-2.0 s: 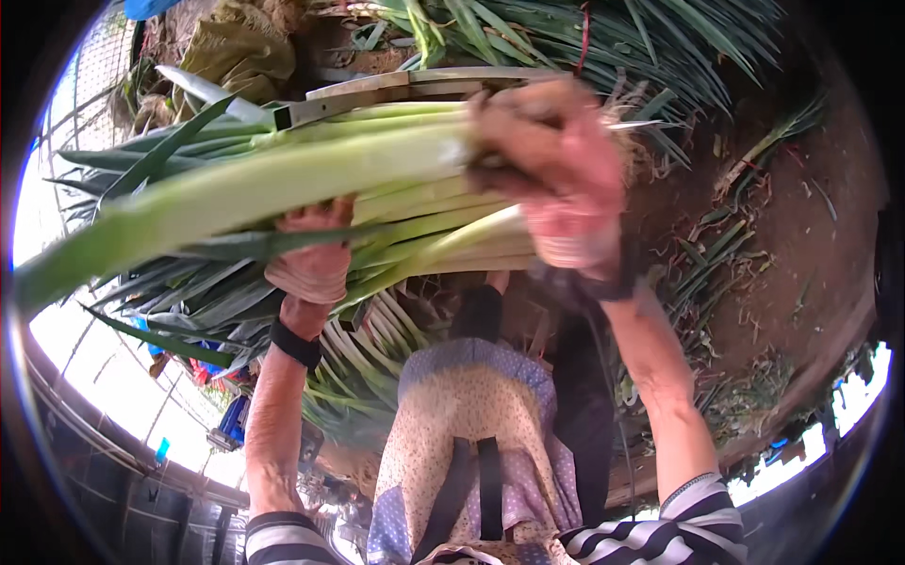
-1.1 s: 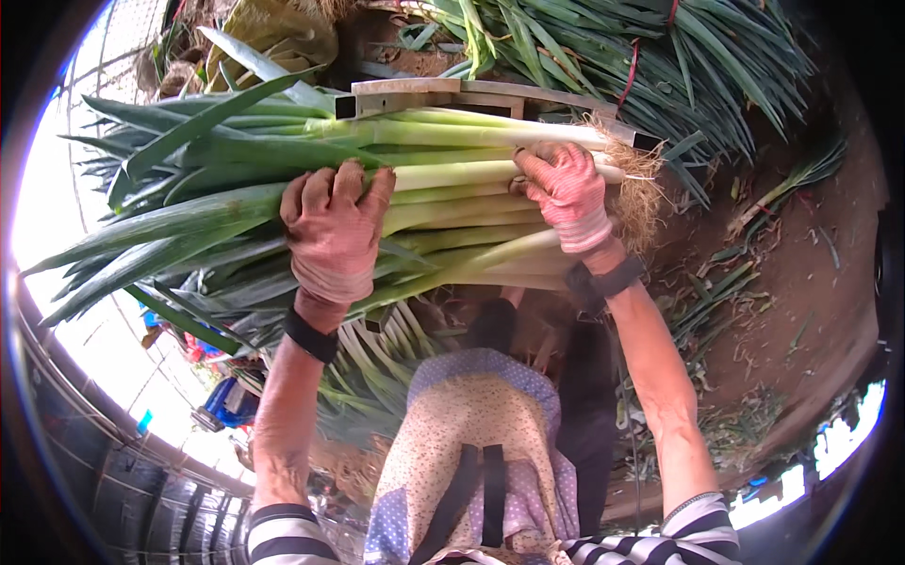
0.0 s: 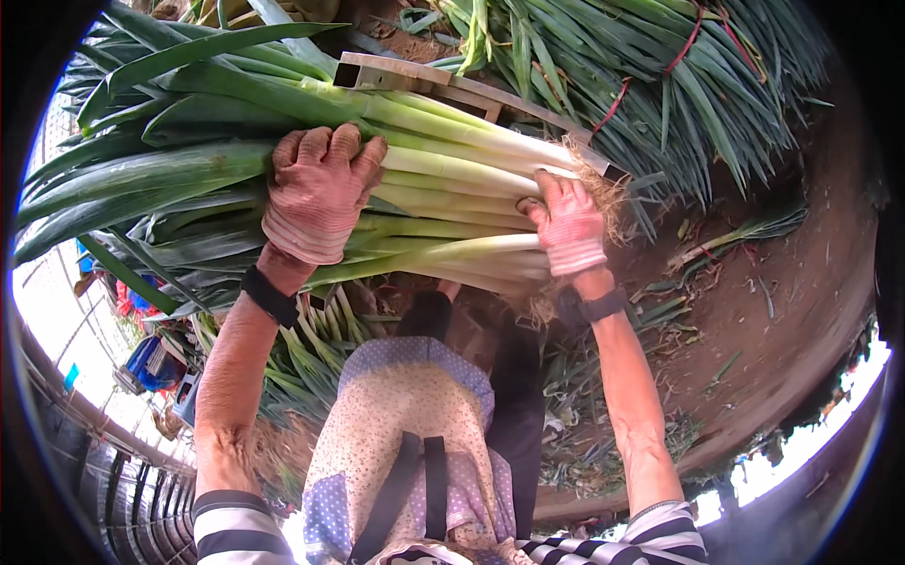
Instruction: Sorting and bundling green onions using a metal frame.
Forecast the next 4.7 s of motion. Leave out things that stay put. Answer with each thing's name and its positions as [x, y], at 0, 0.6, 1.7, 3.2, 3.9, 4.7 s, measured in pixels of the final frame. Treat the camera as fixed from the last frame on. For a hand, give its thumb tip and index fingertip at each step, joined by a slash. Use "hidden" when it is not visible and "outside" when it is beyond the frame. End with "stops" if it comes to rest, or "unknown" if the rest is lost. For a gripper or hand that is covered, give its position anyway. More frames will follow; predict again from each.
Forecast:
long green onion with white stalk: [332, 158] [328, 164] [300, 166] stops
left hand: [369, 178]/[379, 141] [372, 181]/[383, 147] [371, 197]/[384, 177] [382, 181]/[391, 153] [84, 224]/[73, 150] [353, 210]/[372, 168]
right hand: [521, 209]/[539, 175] [557, 220]/[554, 180] [523, 152]/[542, 133] [520, 159]/[533, 151] [530, 156]/[538, 145] [533, 155]/[539, 144]

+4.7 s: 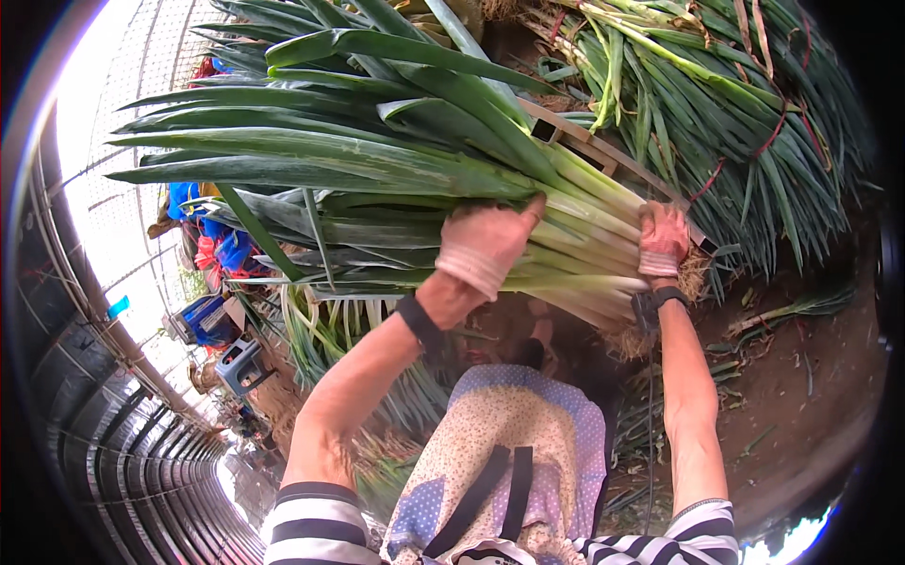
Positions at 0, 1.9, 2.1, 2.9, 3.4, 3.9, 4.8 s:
left hand: [510, 231]/[531, 201] [218, 194]/[206, 185] [189, 195]/[182, 185] [443, 97]/[420, 49] [331, 43]/[301, 2] [521, 98]/[496, 93] [385, 56]/[366, 46]

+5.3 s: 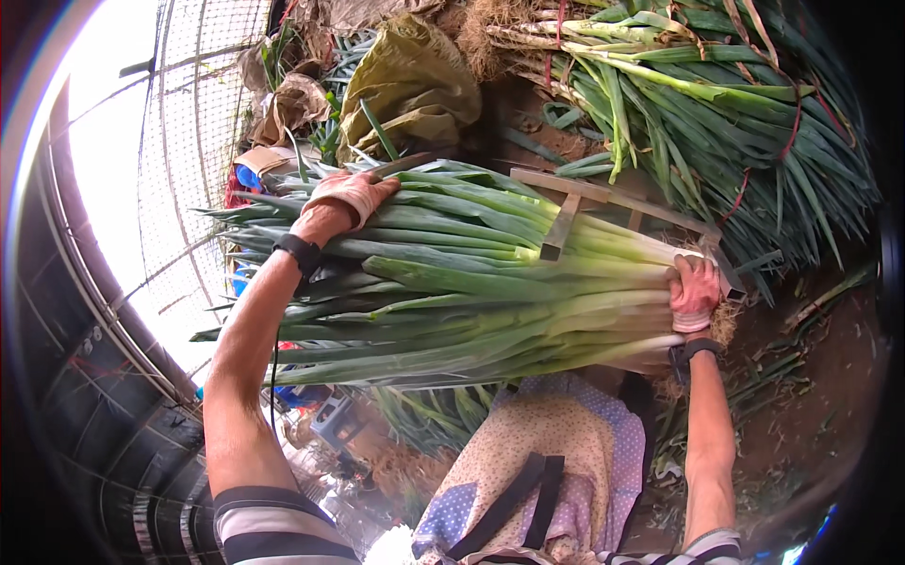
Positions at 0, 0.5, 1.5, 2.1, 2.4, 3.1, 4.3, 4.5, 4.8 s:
left hand: [397, 184]/[377, 185] [361, 217]/[353, 204] [323, 205]/[318, 184] [355, 167]/[327, 181] [375, 182]/[341, 188] [195, 250]/[203, 242] [597, 278]/[582, 277] stops
right hand: [668, 275]/[678, 260] [673, 278]/[682, 259] [675, 282]/[684, 258] [667, 270]/[677, 252] [671, 270]/[680, 253] [662, 273]/[670, 254] [679, 297]/[687, 280] [675, 302]/[687, 280] [675, 302]/[681, 289]

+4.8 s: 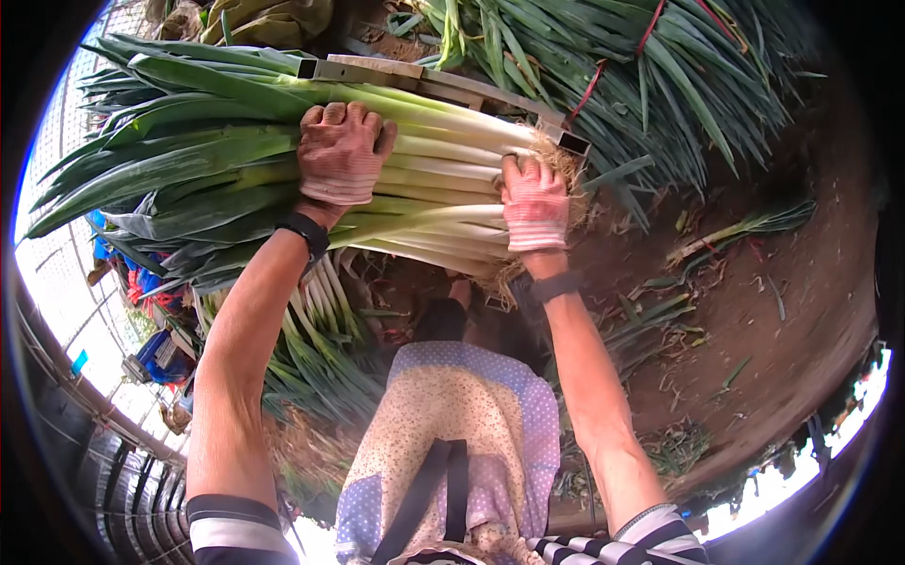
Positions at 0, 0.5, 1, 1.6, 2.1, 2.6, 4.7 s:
long green onion with white stalk: [365, 229] [365, 229] [351, 228] [287, 347] [306, 122] [324, 124] [343, 121]
left hand: [390, 126]/[371, 131] [394, 124]/[374, 127] [383, 204]/[365, 177] [256, 325]/[228, 315] [297, 146]/[292, 104] [329, 141]/[327, 105] [345, 139]/[339, 114]
right hand: [505, 186]/[510, 169] [493, 218]/[499, 189] [508, 229]/[503, 203] [498, 336]/[507, 290] [511, 176]/[512, 150] [498, 160]/[498, 147] [520, 170]/[511, 150]

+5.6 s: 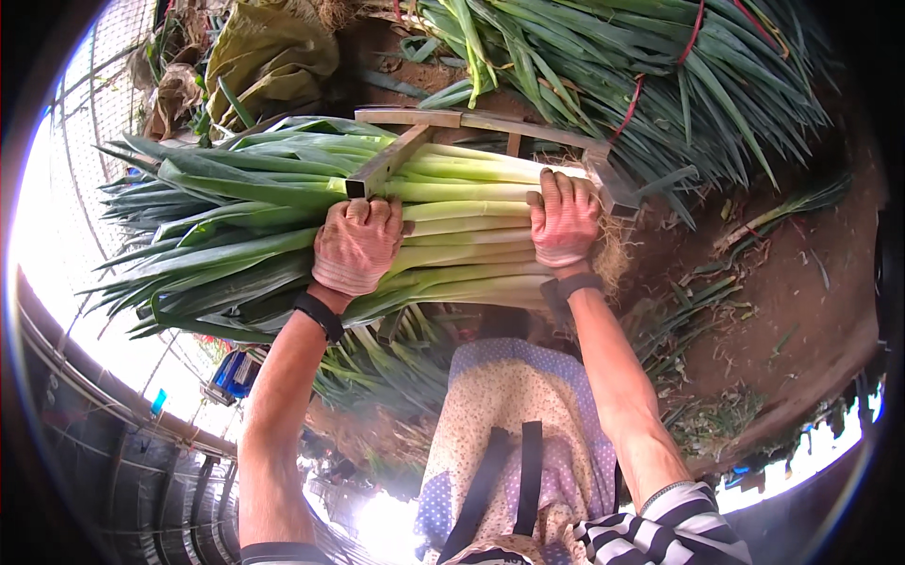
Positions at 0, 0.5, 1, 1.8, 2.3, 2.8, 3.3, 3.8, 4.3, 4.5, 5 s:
left hand: [404, 231]/[393, 202] [406, 237]/[396, 206] [297, 273]/[286, 229] [329, 255]/[328, 199] [334, 251]/[354, 219] [352, 252]/[357, 208] [362, 249]/[346, 217] [309, 246]/[276, 204] [318, 228]/[290, 202] [303, 239]/[260, 209] [370, 257]/[354, 224]

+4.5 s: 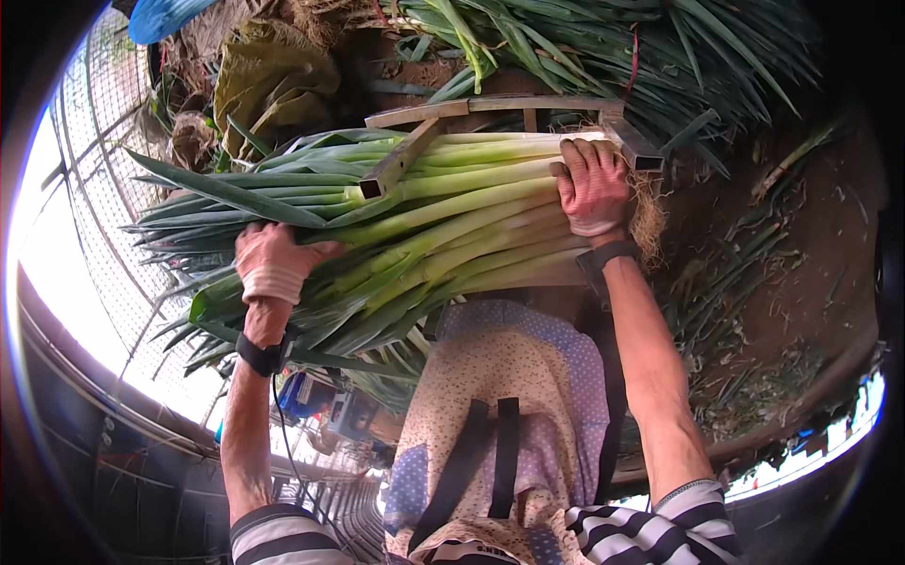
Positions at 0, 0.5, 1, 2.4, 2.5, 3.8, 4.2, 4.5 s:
left hand: [332, 251]/[287, 230] [399, 257]/[375, 227] [402, 251]/[376, 216] [451, 184]/[434, 180] [451, 184]/[434, 179] [358, 236]/[348, 191] [392, 266]/[374, 248] [379, 253]/[365, 223]
right hand: [556, 167]/[565, 142] [554, 166]/[565, 143] [558, 168]/[569, 146] [553, 209]/[558, 182] [552, 209]/[558, 183] [464, 208]/[473, 181] [442, 222]/[445, 191] [420, 213]/[426, 173]

